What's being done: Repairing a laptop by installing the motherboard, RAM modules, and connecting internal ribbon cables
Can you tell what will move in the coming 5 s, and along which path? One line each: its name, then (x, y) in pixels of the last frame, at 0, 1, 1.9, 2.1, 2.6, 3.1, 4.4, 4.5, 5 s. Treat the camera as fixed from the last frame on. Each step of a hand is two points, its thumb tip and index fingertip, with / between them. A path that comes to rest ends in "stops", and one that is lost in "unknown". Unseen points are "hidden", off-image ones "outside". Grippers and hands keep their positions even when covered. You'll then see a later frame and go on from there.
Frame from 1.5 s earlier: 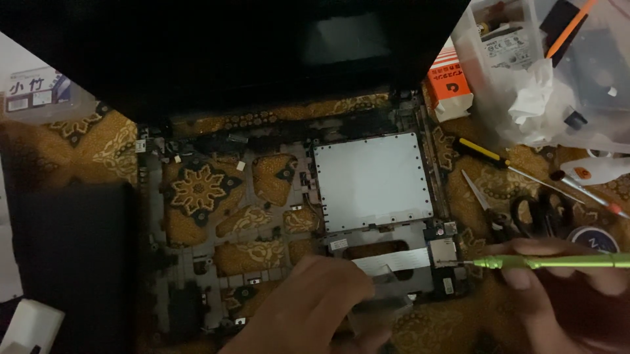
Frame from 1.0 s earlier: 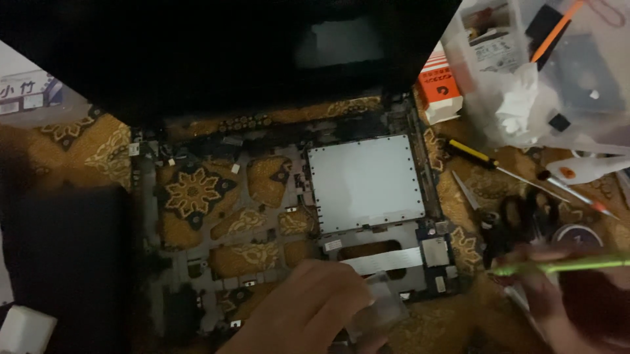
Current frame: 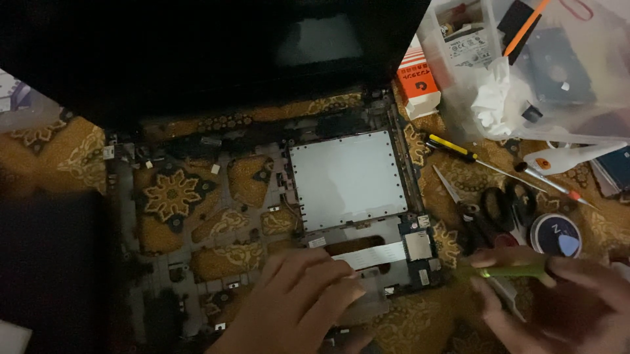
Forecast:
green precision screwdriver: (512, 271) (513, 279) (448, 302) (437, 304) (517, 287) (512, 257) (506, 255) stops
left hand: (369, 336)/(364, 281) (371, 338)/(361, 278) (361, 327)/(352, 313) (366, 322)/(351, 307) (365, 331)/(349, 282) (365, 326)/(363, 286) (368, 330)/(361, 272) stops
right hand: (483, 296)/(531, 252) (499, 303)/(540, 291) (495, 288)/(424, 285) (475, 291)/(409, 279) (479, 294)/(470, 266) (485, 283)/(563, 225) (477, 283)/(556, 236) (480, 284)/(559, 233) (472, 282)/(557, 230)

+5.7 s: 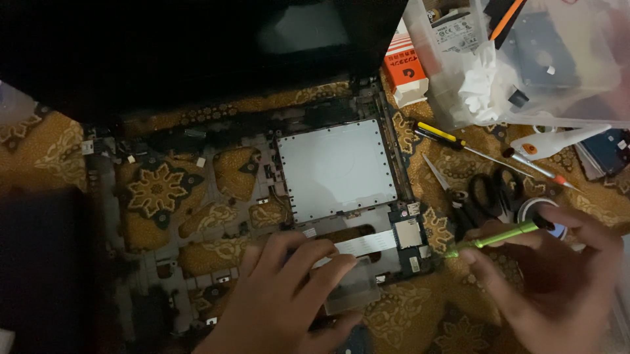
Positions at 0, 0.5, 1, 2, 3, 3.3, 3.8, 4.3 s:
green precision screwdriver: (495, 239) (493, 240) (484, 257) (474, 264) (474, 267) (477, 270) (472, 274) (479, 272)
left hand: (361, 317)/(352, 258) (361, 319)/(354, 258) (360, 317)/(352, 258) (388, 327)/(374, 239) (403, 295)/(420, 248) (406, 300)/(422, 247) stops
right hand: (465, 265)/(550, 213) (463, 269)/(545, 212) (466, 286)/(511, 233) (453, 286)/(478, 241) (460, 294)/(505, 251) (451, 294)/(479, 234) (444, 290)/(504, 240) (463, 299)/(515, 249)

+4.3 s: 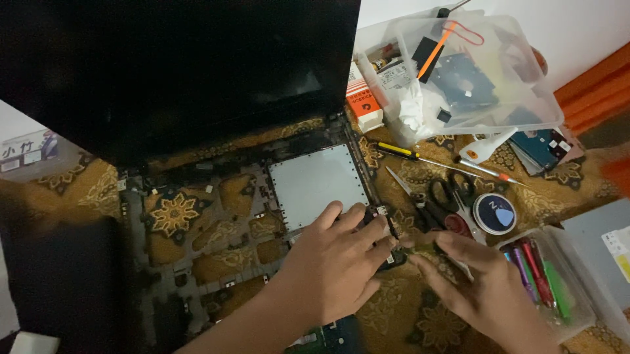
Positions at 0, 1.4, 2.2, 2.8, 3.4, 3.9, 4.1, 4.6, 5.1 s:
green precision screwdriver: (425, 246) (427, 244) (425, 243) (421, 244) (423, 244) (421, 248) (422, 247) (466, 214) (412, 186)
left hand: (382, 286)/(388, 241) (383, 286)/(386, 241) (384, 293)/(383, 243) (386, 298)/(388, 240) (386, 299)/(386, 242) (385, 298)/(382, 246) (384, 300)/(385, 242) (376, 293)/(386, 244) (301, 328)/(282, 242)
right hand: (422, 273)/(440, 220) (413, 257)/(453, 261) (418, 262)/(415, 241) (409, 258)/(417, 252) (410, 256)/(436, 258) (413, 266)/(427, 248) (417, 271)/(434, 236) (453, 252)/(496, 207) (402, 245)/(392, 206)

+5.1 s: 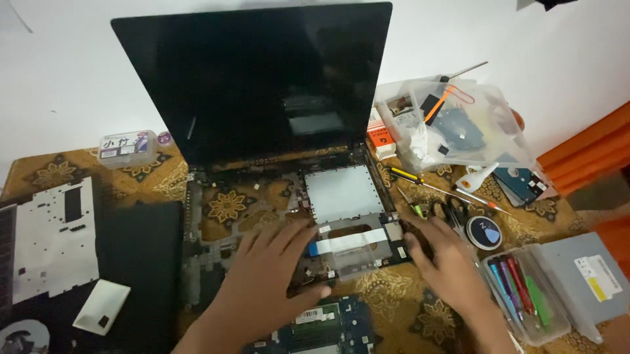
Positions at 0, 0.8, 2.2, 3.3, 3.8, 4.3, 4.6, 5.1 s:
green precision screwdriver: (417, 209) (417, 209) (417, 209) hidden (426, 247) (473, 183) (442, 202) (433, 197)
left hand: (331, 287)/(318, 226) (310, 289)/(299, 241) (317, 292)/(298, 251) unknown
right hand: (410, 238)/(403, 209) (392, 223)/(399, 214) (389, 231)/(396, 207) (526, 233)/(523, 243) (429, 264)/(423, 252) (456, 222)/(455, 207) (427, 248)/(453, 216) (426, 246)/(443, 224)

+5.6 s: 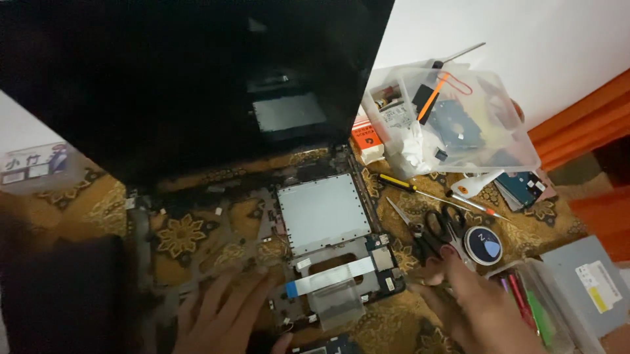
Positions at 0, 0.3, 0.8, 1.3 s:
green precision screwdriver: (431, 271) (426, 294) (367, 350) (367, 350)
small clear plastic box: (338, 304) (338, 304) (338, 304) (359, 320)
right hand: (421, 297)/(437, 253) (416, 296)/(427, 270) (365, 301)/(368, 286) (379, 320)/(385, 312)

